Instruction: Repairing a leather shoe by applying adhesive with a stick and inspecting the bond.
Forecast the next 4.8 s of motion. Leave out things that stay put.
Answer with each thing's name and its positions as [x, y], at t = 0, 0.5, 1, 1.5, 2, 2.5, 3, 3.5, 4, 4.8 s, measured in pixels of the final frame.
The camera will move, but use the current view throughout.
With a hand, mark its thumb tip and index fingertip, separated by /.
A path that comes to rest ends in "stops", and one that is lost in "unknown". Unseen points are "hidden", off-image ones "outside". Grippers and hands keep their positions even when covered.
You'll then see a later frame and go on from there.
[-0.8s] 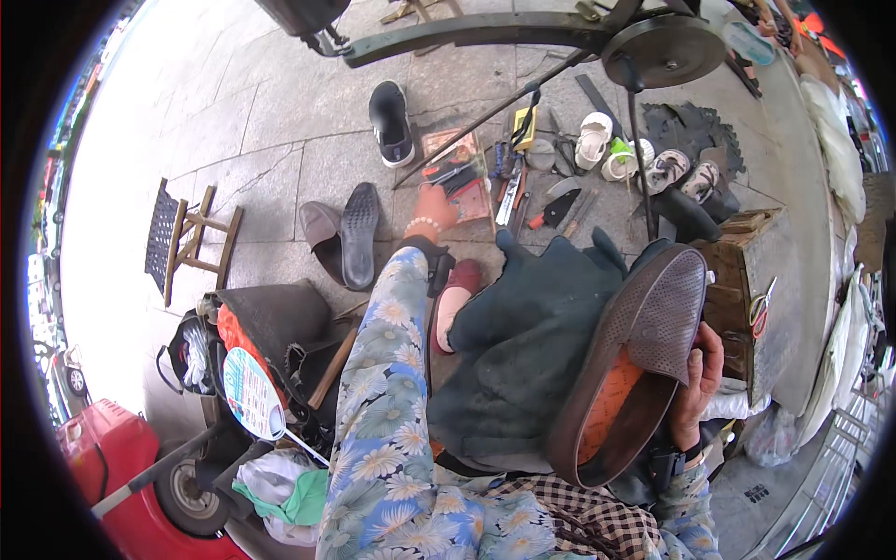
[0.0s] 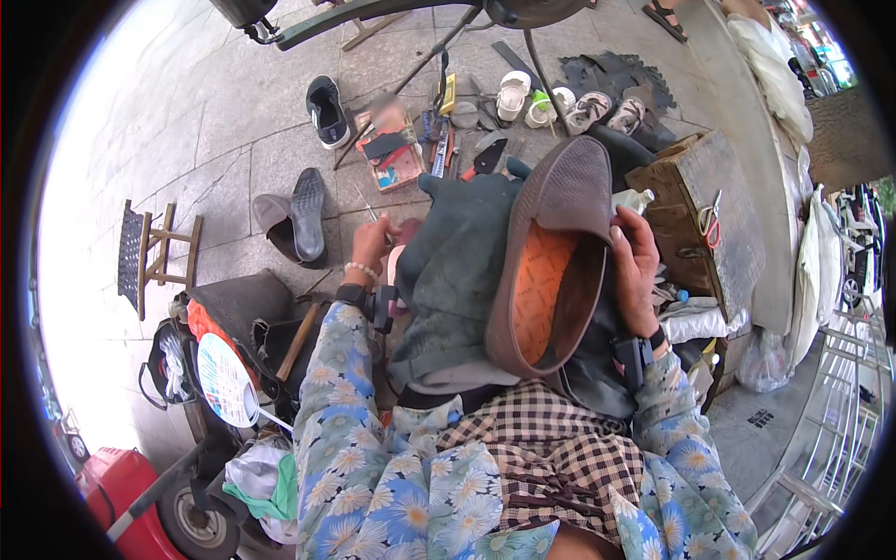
brown perforated leather loafer: [556, 252] [549, 258] [596, 281] [555, 264] [572, 268] [546, 278] [551, 282] [553, 277] [549, 272] [543, 267]
thin metal awl: [374, 214] [478, 223] [528, 264] [493, 256] [433, 358] [389, 473] [445, 307] [487, 309] [490, 304] [479, 292]
left hand: [386, 216]/[391, 221] [500, 244]/[504, 244] [563, 288]/[568, 253] [528, 276]/[527, 240] [460, 359]/[459, 338] [415, 490]/[410, 484] [481, 343]/[466, 322] [518, 356]/[491, 315] [507, 322]/[485, 317] [504, 316]/[477, 313]
right hand: [612, 231]/[618, 206] [566, 297]/[556, 278] [601, 337]/[587, 281] [566, 292]/[549, 268] [590, 277]/[569, 259] [549, 297]/[530, 283] [553, 298]/[533, 288] [534, 357]/[527, 313] [525, 344]/[516, 307] [521, 338]/[515, 305]

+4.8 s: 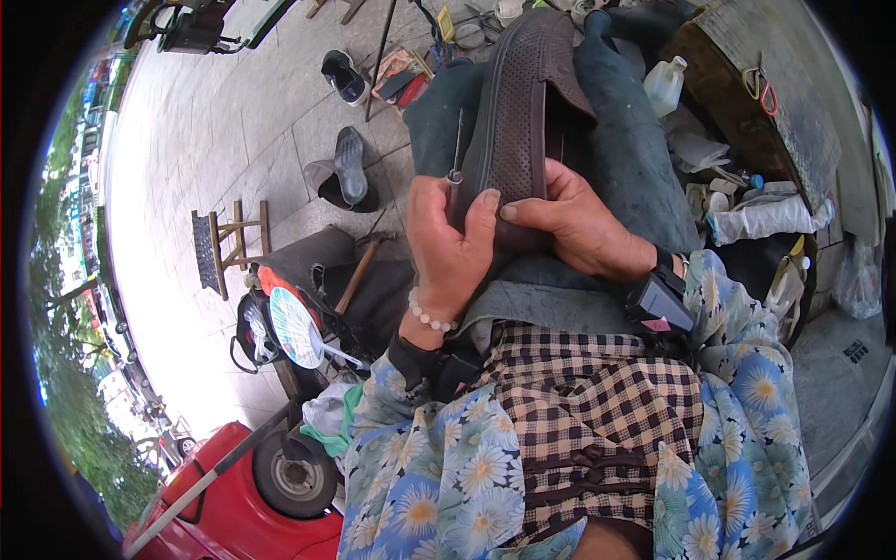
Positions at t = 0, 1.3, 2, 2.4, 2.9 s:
thin metal awl: [455, 171] [470, 125] [419, 154] hidden hidden
left hand: [489, 191]/[460, 194] [485, 147]/[481, 159] [315, 235]/[307, 120] unknown
right hand: [509, 210]/[498, 176] [522, 215]/[509, 167] [532, 176]/[520, 148] [534, 185]/[520, 157] [543, 181]/[528, 153]

